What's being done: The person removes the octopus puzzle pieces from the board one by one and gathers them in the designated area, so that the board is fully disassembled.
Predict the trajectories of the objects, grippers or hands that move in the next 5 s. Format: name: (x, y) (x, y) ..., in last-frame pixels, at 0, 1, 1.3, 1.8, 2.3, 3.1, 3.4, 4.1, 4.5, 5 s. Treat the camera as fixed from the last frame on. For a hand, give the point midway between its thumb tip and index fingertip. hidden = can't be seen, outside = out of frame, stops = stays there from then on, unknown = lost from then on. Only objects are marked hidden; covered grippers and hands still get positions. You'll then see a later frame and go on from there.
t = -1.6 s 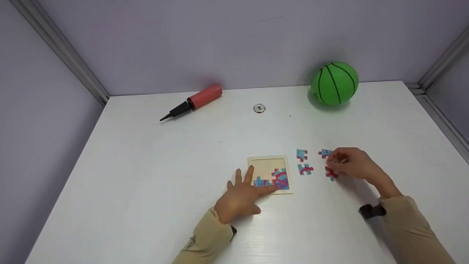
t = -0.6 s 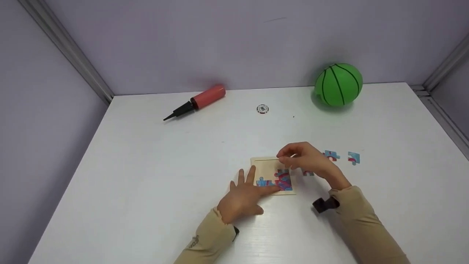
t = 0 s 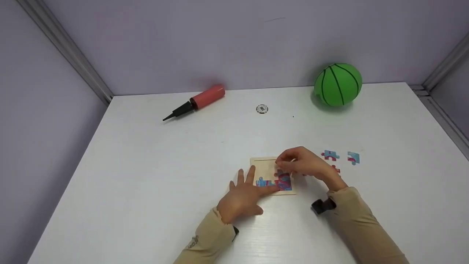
blue and red edge puzzle piece: (284, 175) (284, 175) (283, 175) (283, 175) (280, 172) (283, 160) (291, 158) (334, 163) (348, 171) (353, 174)
right hand: (277, 163) (280, 168) (280, 169) (279, 172) (278, 168) (281, 156) (289, 154) (330, 159) (346, 167) (351, 169)

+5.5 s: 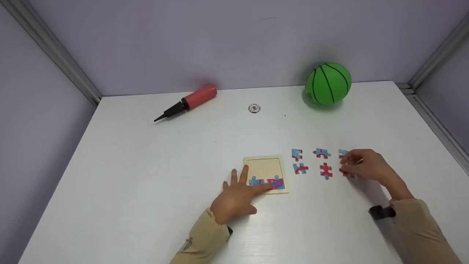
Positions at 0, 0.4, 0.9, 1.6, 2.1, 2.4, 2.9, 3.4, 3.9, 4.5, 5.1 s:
mostly blue corner puzzle piece: (254, 182) (254, 182) (254, 182) (254, 182) (254, 182) (255, 183) (256, 183) (256, 180) (259, 179) (278, 180) (302, 185)
right hand: (340, 164) (314, 161) (273, 162) (259, 170) (256, 174) (255, 174) (256, 175) (257, 173) (260, 171) (277, 172) (300, 177)

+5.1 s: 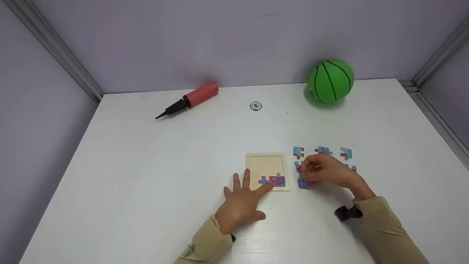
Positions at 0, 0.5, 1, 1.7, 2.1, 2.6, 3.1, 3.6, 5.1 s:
blue and magenta edge puzzle piece: (267, 180) (267, 180) (267, 180) (267, 180) (267, 180) (267, 180) (267, 182) (266, 182) (301, 179)
left hand: (269, 199) (269, 199) (269, 199) (274, 195) (276, 199) stops
right hand: (302, 175) (302, 176) (302, 176) (284, 168) (266, 169) (263, 172) (263, 175) (264, 176) (298, 173)

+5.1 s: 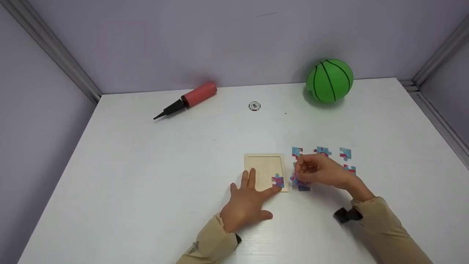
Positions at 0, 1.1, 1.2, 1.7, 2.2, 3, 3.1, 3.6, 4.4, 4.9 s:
blue and magenta edge puzzle piece: (299, 180) (329, 188) (330, 188) stops
right hand: (297, 174) (327, 182) (327, 182) (328, 181) (321, 172) (277, 174) stops

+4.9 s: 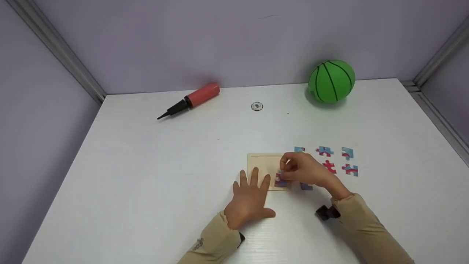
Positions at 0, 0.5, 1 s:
pink and blue corner puzzle piece: (281, 180) (294, 177) (323, 178)
right hand: (281, 172) (293, 169) (320, 171)

